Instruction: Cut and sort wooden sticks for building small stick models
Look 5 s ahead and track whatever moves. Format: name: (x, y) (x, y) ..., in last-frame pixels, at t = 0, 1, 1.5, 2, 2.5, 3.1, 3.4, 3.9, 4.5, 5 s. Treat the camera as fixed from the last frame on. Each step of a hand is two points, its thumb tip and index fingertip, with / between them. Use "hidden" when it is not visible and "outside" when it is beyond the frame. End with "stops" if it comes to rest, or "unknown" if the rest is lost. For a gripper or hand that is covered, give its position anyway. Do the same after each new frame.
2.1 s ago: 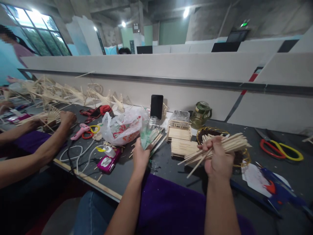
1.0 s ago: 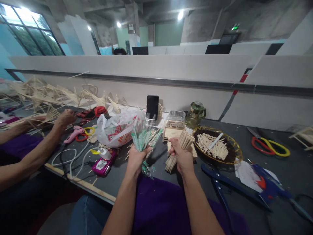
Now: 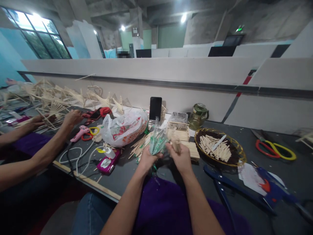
bundle of bare wooden sticks: (177, 148) (216, 150) (177, 151) (175, 153) (181, 151) (181, 151) (180, 151) (173, 148) (167, 149) (195, 149)
bunch of green-printed clear plastic wrappers: (156, 144) (133, 141) (152, 141) (153, 142) (150, 139) (149, 141) (156, 144) (154, 144) (155, 146) (162, 148)
left hand: (164, 156)/(160, 149) (138, 144)/(137, 142) (150, 153)/(148, 137) (149, 152)/(146, 139) (150, 148)/(144, 137) (153, 150)/(146, 138) (163, 152)/(156, 141) (160, 155)/(157, 146) (163, 154)/(160, 147) (159, 156)/(159, 143)
right hand: (168, 145)/(169, 147) (216, 137)/(212, 139) (172, 143)/(172, 144) (165, 146)/(166, 152) (173, 141)/(173, 140) (173, 140)/(172, 141) (172, 142)/(171, 140) (164, 146)/(164, 148) (163, 149)/(163, 152) (187, 137)/(189, 140)

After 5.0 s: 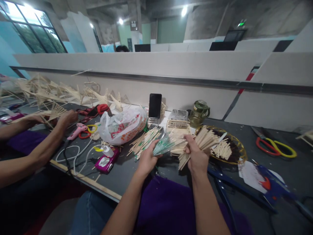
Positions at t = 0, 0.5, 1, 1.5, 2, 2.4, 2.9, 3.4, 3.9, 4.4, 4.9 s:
bundle of bare wooden sticks: (196, 147) (217, 147) (172, 148) (182, 147) (168, 145) (186, 147) (199, 146) (205, 147) (204, 147) (221, 147) (206, 145)
bunch of green-printed clear plastic wrappers: (162, 146) (138, 136) (151, 138) (151, 141) (154, 143) (158, 143) (155, 141) (158, 142) (159, 144) (137, 137) (155, 139)
left hand: (159, 154)/(159, 141) (144, 143)/(139, 136) (146, 150)/(145, 135) (161, 149)/(156, 143) (164, 154)/(161, 146) (165, 153)/(161, 150) (161, 149)/(159, 148) (162, 150)/(160, 149) (162, 153)/(160, 151) (146, 140)/(142, 140) (158, 150)/(153, 142)
right hand: (188, 135)/(190, 138) (211, 134)/(208, 137) (160, 149)/(164, 150) (174, 139)/(174, 135) (162, 147)/(163, 152) (177, 138)/(176, 138) (188, 136)/(187, 139) (197, 136)/(194, 138) (198, 136)/(194, 137) (217, 135)/(212, 137) (196, 136)/(197, 141)

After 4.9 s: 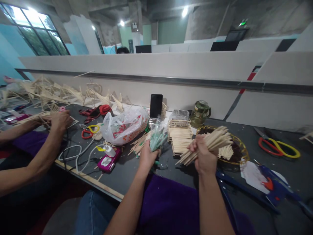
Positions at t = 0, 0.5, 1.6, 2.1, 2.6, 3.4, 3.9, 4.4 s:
bundle of bare wooden sticks: (206, 145) (178, 147) (192, 144) (171, 144) (172, 144) (237, 151) (188, 145) (179, 148)
bunch of green-printed clear plastic wrappers: (156, 139) (158, 140) (158, 143) (150, 138) (157, 142) (137, 136) (149, 135) (147, 136)
left hand: (159, 150)/(154, 142) (156, 154)/(152, 140) (163, 154)/(160, 148) (158, 145)/(157, 146) (164, 148)/(165, 156) (143, 140)/(144, 145) (146, 144)/(146, 141) (148, 144)/(146, 138)
right hand: (196, 136)/(198, 140) (167, 144)/(170, 151) (181, 138)/(181, 140) (165, 150)/(166, 155) (166, 147)/(167, 150) (228, 138)/(226, 140) (179, 138)/(182, 140) (168, 142)/(171, 148)

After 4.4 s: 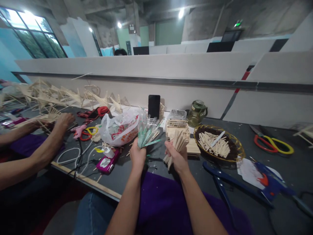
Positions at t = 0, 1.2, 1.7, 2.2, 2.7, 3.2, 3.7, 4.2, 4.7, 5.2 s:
bundle of bare wooden sticks: (176, 147) (175, 145) (211, 144) (220, 144) (177, 146) (177, 149) (179, 146) (166, 145) (189, 143) (231, 146)
bunch of green-printed clear plastic wrappers: (146, 136) (157, 143) (159, 145) (135, 137) (151, 140) (150, 140) (158, 145) (154, 144) (161, 146) (139, 138)
left hand: (146, 144)/(144, 139) (164, 155)/(162, 151) (154, 155)/(157, 147) (143, 142)/(140, 139) (144, 150)/(146, 138) (158, 148)/(155, 144) (165, 155)/(163, 151) (164, 155)/(163, 154) (166, 157)/(163, 155) (146, 146)/(147, 144)
right hand: (166, 142)/(168, 147) (167, 142)/(168, 144) (200, 134)/(204, 138) (211, 134)/(214, 135) (169, 140)/(172, 140) (168, 140)/(171, 144) (169, 142)/(171, 148) (160, 147)/(161, 151) (179, 136)/(182, 137) (223, 134)/(222, 137)

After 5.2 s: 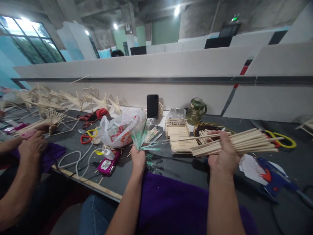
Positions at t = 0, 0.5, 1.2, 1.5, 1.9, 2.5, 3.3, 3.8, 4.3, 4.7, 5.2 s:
bundle of bare wooden sticks: (231, 143) (190, 143) (168, 146) (173, 145) (182, 143) (174, 144) (175, 144) (205, 141) (226, 143) (230, 144) (173, 149)
bunch of green-printed clear plastic wrappers: (139, 139) (148, 137) (149, 137) (152, 138) (147, 139) (154, 142) (154, 142) (157, 141) (157, 143) (137, 139) (152, 139)
left hand: (146, 146)/(147, 145) (147, 146)/(144, 138) (148, 149)/(146, 137) (149, 150)/(146, 139) (154, 146)/(150, 141) (162, 154)/(160, 147) (164, 155)/(161, 151) (156, 152)/(158, 148) (152, 154)/(157, 149) (144, 143)/(142, 141) (147, 149)/(143, 136)
right hand: (222, 131)/(222, 134) (183, 136)/(186, 135) (159, 151)/(162, 153) (162, 147)/(165, 152) (171, 139)/(171, 137) (166, 144)/(166, 146) (166, 143)/(165, 142) (193, 133)/(197, 135) (210, 133)/(214, 138) (220, 132)/(215, 134) (164, 143)/(168, 147)

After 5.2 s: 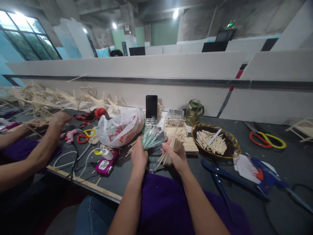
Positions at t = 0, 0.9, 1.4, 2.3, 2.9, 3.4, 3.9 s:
bundle of bare wooden sticks: (172, 149) (178, 148) (191, 143) (182, 146) (179, 144) (168, 144) (158, 149)
bunch of green-printed clear plastic wrappers: (151, 139) (153, 142) (146, 139) (149, 138) (155, 143) (154, 146) (153, 143)
left hand: (146, 149)/(142, 137) (156, 150)/(153, 144) (144, 149)/(138, 137) (141, 150)/(143, 139) (164, 153)/(160, 144) (163, 158)/(160, 150) (161, 160)/(159, 152)
right hand: (163, 143)/(167, 147) (168, 141)/(170, 140) (184, 135)/(184, 137) (173, 139)/(174, 140) (168, 142)/(168, 141) (161, 149)/(162, 152) (156, 153)/(157, 156)

